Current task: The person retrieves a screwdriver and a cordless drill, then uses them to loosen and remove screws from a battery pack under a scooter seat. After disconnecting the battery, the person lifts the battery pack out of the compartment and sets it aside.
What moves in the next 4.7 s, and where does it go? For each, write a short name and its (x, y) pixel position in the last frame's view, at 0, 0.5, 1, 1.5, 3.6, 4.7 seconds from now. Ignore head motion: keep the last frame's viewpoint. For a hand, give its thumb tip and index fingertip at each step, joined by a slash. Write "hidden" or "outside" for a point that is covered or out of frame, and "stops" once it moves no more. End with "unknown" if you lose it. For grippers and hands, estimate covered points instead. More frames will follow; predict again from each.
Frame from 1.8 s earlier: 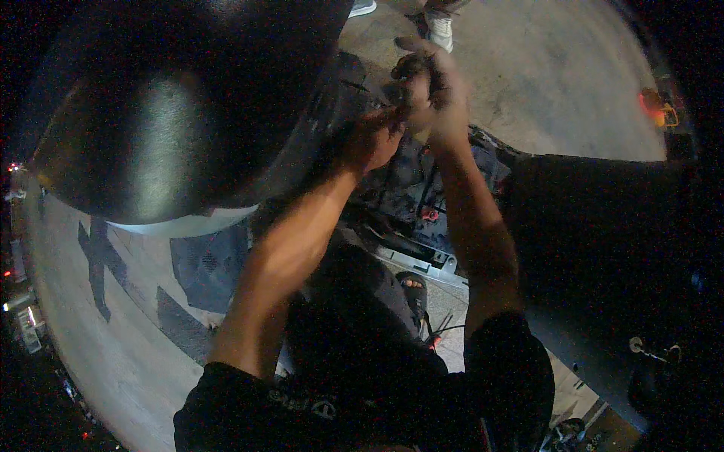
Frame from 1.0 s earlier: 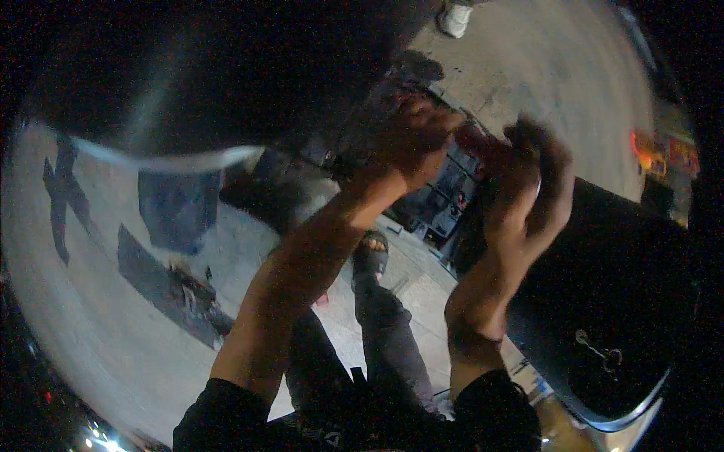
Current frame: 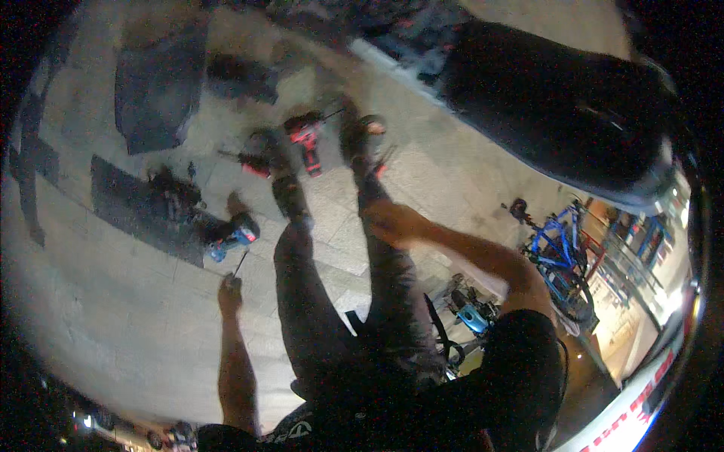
long metal T-handle wrench: hidden hidden hidden hidden (571, 285) (577, 304)
small dark socket bit: hidden (482, 322) (521, 286) (565, 244) (563, 292) hidden
left hand: (237, 278)/(231, 273) (441, 230)/(440, 213) (526, 206)/(521, 191) (581, 132)/(575, 127) (584, 250)/(582, 249) (570, 281)/(569, 282)
right hand: (373, 229)/(365, 213) (480, 324)/(476, 316) (523, 284)/(520, 279) (567, 243)/(565, 239) (564, 291)/(563, 291) (574, 310)/(573, 310)

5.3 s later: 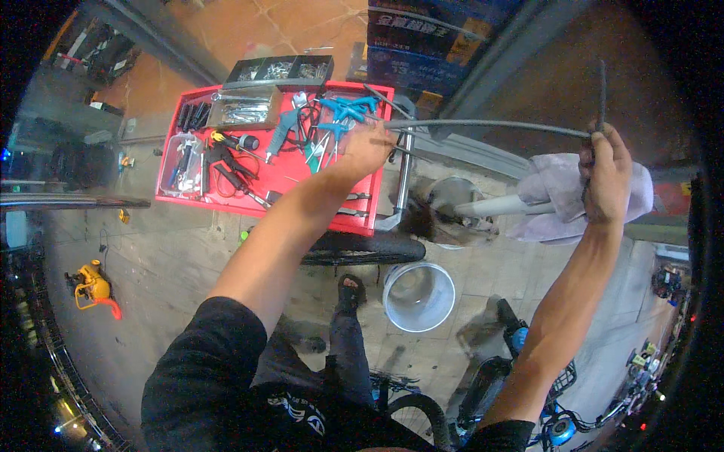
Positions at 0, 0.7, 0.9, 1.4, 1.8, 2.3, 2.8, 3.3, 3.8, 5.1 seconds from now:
long metal T-handle wrench: (503, 125) (178, 345) (170, 372) (150, 414) outside outside outside outside outside outside
small dark socket bit: (387, 144) (279, 365) (267, 390) (239, 450) outside outside hidden hidden hidden outside
left hand: (388, 145)/(383, 144) (166, 358)/(168, 338) (168, 384)/(168, 371) (231, 450)/(234, 444) outside outside outside outside outside outside
right hand: (595, 129)/(588, 122) (210, 300)/(214, 300) (174, 339)/(177, 337) (143, 413)/(145, 408) outside outside outside outside outside outside

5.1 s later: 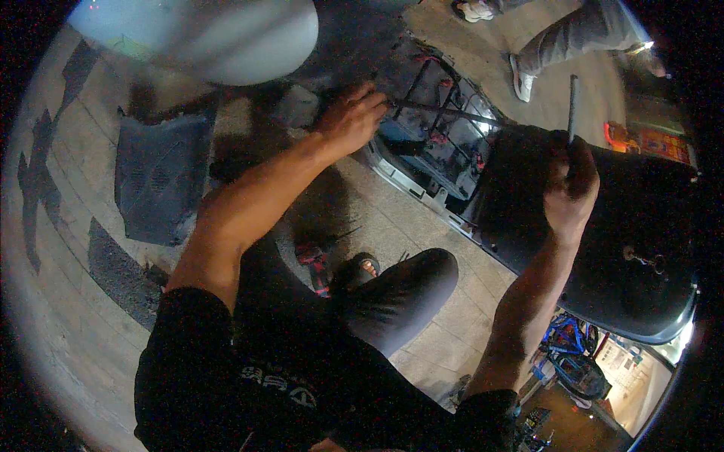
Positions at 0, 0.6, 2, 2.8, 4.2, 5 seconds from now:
long metal T-handle wrench: (469, 116) (449, 113) (525, 83) (475, 51) (463, 42) (544, 95)
left hand: (376, 117)/(382, 109) (377, 116)/(377, 113) (416, 80)/(426, 64) (403, 74)/(417, 60) (401, 81)/(410, 65) (433, 88)/(438, 78)
right hand: (560, 151)/(558, 137) (528, 139)/(524, 116) (644, 130)/(620, 113) (564, 43)/(543, 40) outside (605, 117)/(590, 107)

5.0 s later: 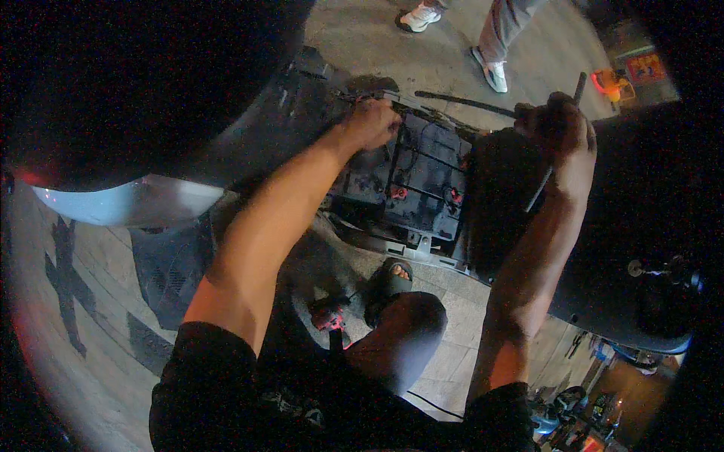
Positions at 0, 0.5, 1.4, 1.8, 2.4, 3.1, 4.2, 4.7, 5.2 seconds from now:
long metal T-handle wrench: (489, 107) (459, 123) (430, 82) (423, 94) (502, 183) (447, 168) (474, 178) (480, 194) (479, 194)
left hand: (389, 134)/(392, 122) (389, 112)/(384, 103) (381, 127)/(391, 116) (389, 127)/(391, 114) (380, 181)/(385, 167) (369, 189)/(381, 177) (375, 174)/(387, 165) (408, 182)/(402, 169) (408, 179)/(403, 166)
right hand: (566, 101)/(546, 96) (543, 107)/(521, 103) (453, 39)/(439, 21) (451, 38)/(444, 27) (577, 139)/(579, 116) (525, 125)/(526, 103) (571, 149)/(586, 130) (542, 171)/(551, 177) (541, 172)/(551, 175)

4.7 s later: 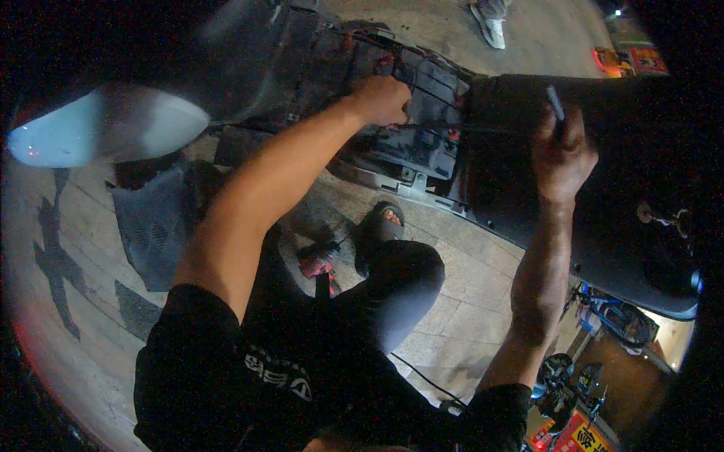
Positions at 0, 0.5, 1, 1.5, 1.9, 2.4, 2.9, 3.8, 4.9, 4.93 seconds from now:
long metal T-handle wrench: (481, 129) (479, 128) (459, 116) (451, 123) (473, 113) (526, 168) (507, 162) (503, 154) (507, 146) (506, 146)
left hand: (403, 119)/(397, 107) (404, 117)/(398, 104) (392, 124)/(402, 117) (396, 130)/(407, 122) (401, 122)/(412, 102) (447, 180)/(455, 155) (445, 183)/(453, 159) (441, 182)/(452, 160) (450, 157)/(456, 145) (449, 157)/(455, 145)
right hand: (546, 104)/(555, 112) (544, 106)/(555, 110) (519, 110)/(510, 65) (484, 131)/(491, 105) (618, 158)/(605, 119) (598, 182)/(605, 185) (583, 162)/(577, 162) (593, 143)/(570, 135) (596, 183)/(575, 157) (594, 185)/(574, 159)

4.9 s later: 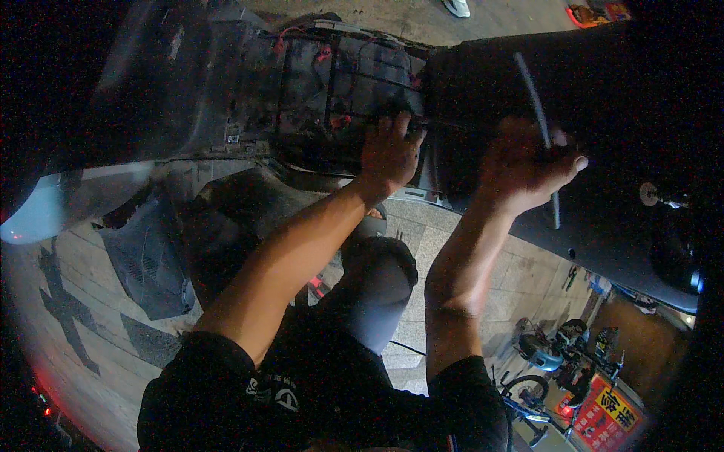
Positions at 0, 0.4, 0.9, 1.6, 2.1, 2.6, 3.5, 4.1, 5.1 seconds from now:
long metal T-handle wrench: (473, 127) (467, 120) (465, 117) (473, 82) (468, 83) (476, 67) (486, 47) (472, 75) (404, 44)
left hand: (415, 146)/(420, 131) (415, 152)/(421, 131) (413, 150)/(417, 123) (421, 118)/(421, 93) (420, 119)/(418, 94) (423, 120)/(420, 98) (360, 79)/(361, 69) (347, 76)/(353, 60) (348, 97)/(348, 76)
right hand: (582, 163)/(554, 134) (570, 116)/(546, 101) (602, 113)/(560, 96) (583, 91)/(532, 74) (540, 55)/(530, 66) (512, 49)/(532, 40) outside (548, 14)/(521, 23) outside/(458, 15)

